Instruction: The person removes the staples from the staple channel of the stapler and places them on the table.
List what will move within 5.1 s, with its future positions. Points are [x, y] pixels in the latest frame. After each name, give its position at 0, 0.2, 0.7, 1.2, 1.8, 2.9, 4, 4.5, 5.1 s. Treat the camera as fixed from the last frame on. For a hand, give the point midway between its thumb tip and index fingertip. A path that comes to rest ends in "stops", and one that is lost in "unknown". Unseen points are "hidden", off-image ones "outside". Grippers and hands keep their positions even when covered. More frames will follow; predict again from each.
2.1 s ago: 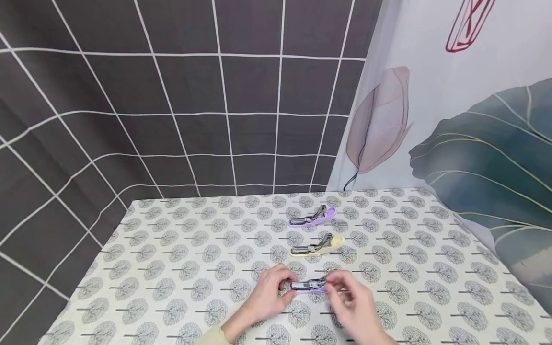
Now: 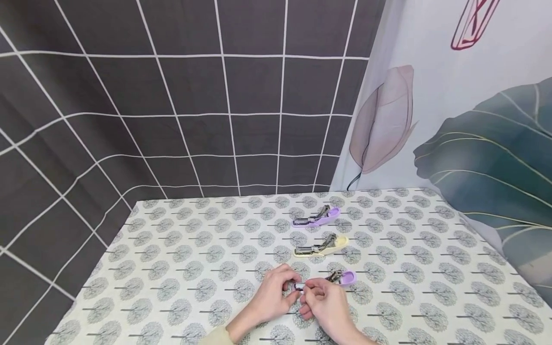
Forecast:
purple stapler: [329, 279] [329, 279] [329, 279] [330, 279] [330, 278] [329, 279] [315, 286] stops
silver strip of staples: [301, 286] [302, 286] [302, 286] [302, 286] [303, 285] [305, 282] [313, 278] [318, 275] [324, 273]
right hand: [305, 290] [307, 291] [307, 291] [307, 290] [308, 289] [310, 285] [318, 279] [324, 278] [330, 276]

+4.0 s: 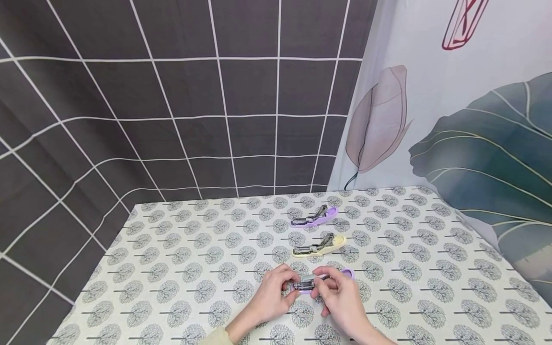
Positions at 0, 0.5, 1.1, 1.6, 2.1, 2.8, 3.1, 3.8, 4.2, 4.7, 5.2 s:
silver strip of staples: [311, 277] [316, 275] [322, 273] [329, 271] [338, 268] [355, 267] [361, 269] [365, 272] [364, 275] [363, 277] [362, 279]
right hand: [317, 278] [323, 277] [328, 275] [336, 273] [347, 270] [365, 267] [370, 269] [373, 274] [372, 276] [371, 278] [371, 281]

